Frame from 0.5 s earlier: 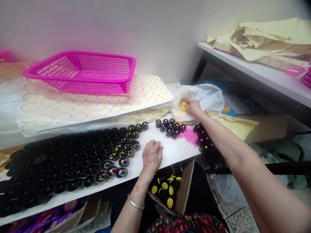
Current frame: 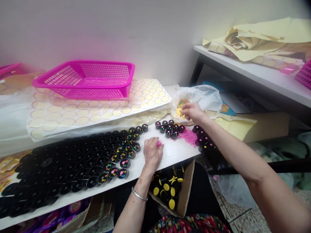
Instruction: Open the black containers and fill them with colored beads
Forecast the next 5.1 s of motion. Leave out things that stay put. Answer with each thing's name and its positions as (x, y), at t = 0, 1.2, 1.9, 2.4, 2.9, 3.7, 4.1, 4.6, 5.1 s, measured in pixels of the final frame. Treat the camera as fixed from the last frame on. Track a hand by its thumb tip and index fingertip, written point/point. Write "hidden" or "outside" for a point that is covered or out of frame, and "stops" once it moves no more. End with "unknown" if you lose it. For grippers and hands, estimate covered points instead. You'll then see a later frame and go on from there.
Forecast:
small pink cylinder: (159, 144) (156, 141) (151, 130) stops
yellow plastic lid: (180, 112) (162, 152) (152, 161) (158, 152) (158, 148) (158, 151) (157, 148) (164, 163) (176, 176)
black bead container: (175, 135) (175, 134) (156, 151) (155, 151) (157, 151) (158, 154) (157, 152) (165, 167) (175, 180)
left hand: (161, 145)/(161, 140) (164, 148)/(159, 142) (152, 161)/(149, 159) (153, 155)/(153, 153) unknown
right hand: (179, 113)/(181, 112) (173, 136)/(176, 135) (161, 162)/(159, 155) (158, 157)/(156, 151) (157, 152)/(157, 152) (158, 145)/(158, 149) (157, 144)/(157, 148) (173, 168)/(167, 158) (174, 184)/(169, 172)

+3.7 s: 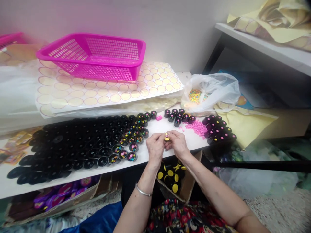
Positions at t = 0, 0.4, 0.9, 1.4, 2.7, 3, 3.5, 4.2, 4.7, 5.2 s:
yellow plastic lid: (167, 138) (166, 134) (175, 149) (186, 163) (183, 170) (183, 166) hidden hidden hidden hidden
black bead container: (167, 140) (166, 138) (175, 153) (185, 166) (181, 173) (181, 168) hidden hidden hidden hidden
left hand: (165, 134)/(166, 135) (168, 138)/(167, 134) (179, 155)/(178, 148) (185, 170)/(189, 165) (184, 177)/(184, 169) (179, 171)/(183, 166) (157, 119)/(158, 117) (163, 132)/(165, 135) (163, 133)/(165, 136) (166, 132)/(166, 132)
right hand: (167, 131)/(167, 136) (167, 130)/(166, 135) (185, 154)/(177, 144) (184, 170)/(179, 158) (181, 181)/(176, 167) (179, 174)/(175, 162) (186, 157)/(184, 158) (183, 107)/(181, 110) (187, 97)/(187, 98) (199, 102)/(197, 104)

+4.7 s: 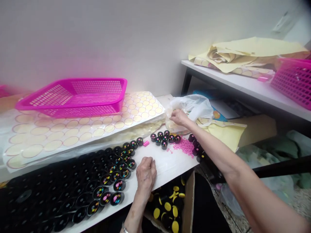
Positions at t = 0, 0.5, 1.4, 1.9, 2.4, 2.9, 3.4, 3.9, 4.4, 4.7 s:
yellow plastic lid: hidden (172, 135) (172, 135) (170, 133) (168, 145) (165, 159) (165, 162) (155, 165) stops
black bead container: (164, 145) (164, 145) (164, 145) (164, 145) (164, 146) (156, 161) (156, 167) (153, 170) (155, 169) (156, 169)
left hand: (151, 162)/(154, 166) (154, 160)/(154, 161) (159, 162)/(160, 159) (150, 155)/(150, 153) (166, 150)/(164, 150) (158, 163)/(157, 162) (158, 171)/(157, 169) (157, 172)/(158, 169) (152, 167)/(153, 165) (154, 164)/(155, 167)
right hand: (170, 121)/(170, 121) (180, 125)/(179, 127) (175, 124)/(175, 125) (174, 135)/(173, 135) (175, 130)/(172, 130) (172, 163)/(169, 162) (167, 165)/(168, 164) (156, 170)/(157, 172) (155, 170)/(155, 170) (154, 170)/(154, 165)

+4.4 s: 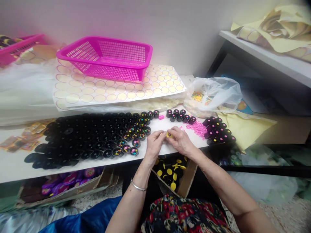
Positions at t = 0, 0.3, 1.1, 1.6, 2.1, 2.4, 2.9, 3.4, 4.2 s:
yellow plastic lid: (168, 135) (169, 135) (168, 135) (168, 139) (170, 135) (173, 149) (180, 166) (179, 169) (182, 168)
black bead container: (167, 137) (168, 137) (168, 138) (168, 142) (170, 139) (172, 153) (179, 169) (178, 171) (183, 168)
left hand: (165, 135)/(165, 134) (167, 133)/(167, 136) (168, 132)/(168, 134) (167, 132)/(167, 136) (171, 140)/(168, 133) (179, 153)/(176, 146) (183, 173)/(187, 163) (183, 174)/(187, 165) (189, 175)/(190, 168)
right hand: (168, 138)/(167, 138) (167, 138)/(167, 134) (169, 131)/(168, 135) (167, 132)/(167, 135) (173, 133)/(175, 134) (181, 149)/(178, 151) (184, 171)/(176, 161) (181, 177)/(176, 166) (184, 168)/(180, 163)

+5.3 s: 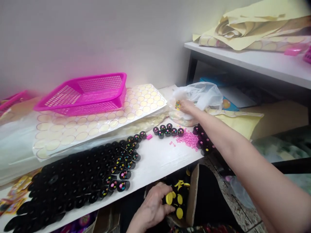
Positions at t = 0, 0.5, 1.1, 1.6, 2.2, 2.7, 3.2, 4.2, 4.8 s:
yellow plastic lid: hidden (178, 112) (171, 158) (162, 158) (163, 158) (162, 161) (161, 161) (163, 163) (168, 179)
black bead container: (161, 135) (161, 135) (160, 136) (160, 161) (162, 162) (162, 164) (161, 164) (163, 167) (167, 183)
left hand: (172, 209)/(173, 199) (164, 154)/(164, 155) (162, 140)/(161, 142) (161, 164)/(161, 167) (159, 155)/(163, 156) (159, 155)/(162, 156) (160, 154)/(162, 157) (167, 165)/(168, 161) (171, 183)/(172, 177)
right hand: (182, 108)/(181, 107) (178, 113)/(176, 110) (168, 162)/(168, 160) (161, 163)/(158, 158) (159, 163)/(158, 154) (159, 154)/(160, 158) (160, 153)/(161, 158) (160, 163)/(162, 162) (165, 187)/(162, 178)

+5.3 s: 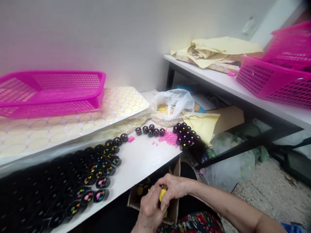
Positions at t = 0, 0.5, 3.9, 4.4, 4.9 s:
white plastic bag of beads: (172, 106) (172, 106) (177, 108) stops
right hand: (163, 211)/(155, 198) (164, 210)/(157, 196) (158, 99)/(156, 100) (156, 105)/(155, 104) (154, 115)/(154, 110)

